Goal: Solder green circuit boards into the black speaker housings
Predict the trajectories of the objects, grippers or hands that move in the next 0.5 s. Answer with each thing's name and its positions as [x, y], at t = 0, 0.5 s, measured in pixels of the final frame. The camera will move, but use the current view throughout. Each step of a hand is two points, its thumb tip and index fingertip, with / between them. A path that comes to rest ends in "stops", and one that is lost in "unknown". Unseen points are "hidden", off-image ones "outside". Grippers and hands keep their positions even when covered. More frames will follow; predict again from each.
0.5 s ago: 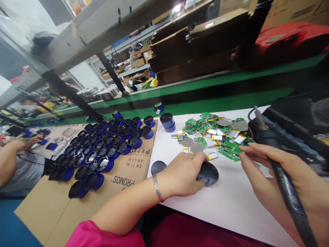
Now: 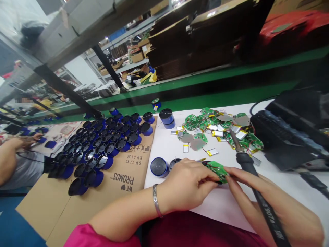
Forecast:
left hand: [217, 182]/[219, 183] [221, 178]/[223, 157]
right hand: [239, 187]/[227, 171] [232, 180]/[230, 167]

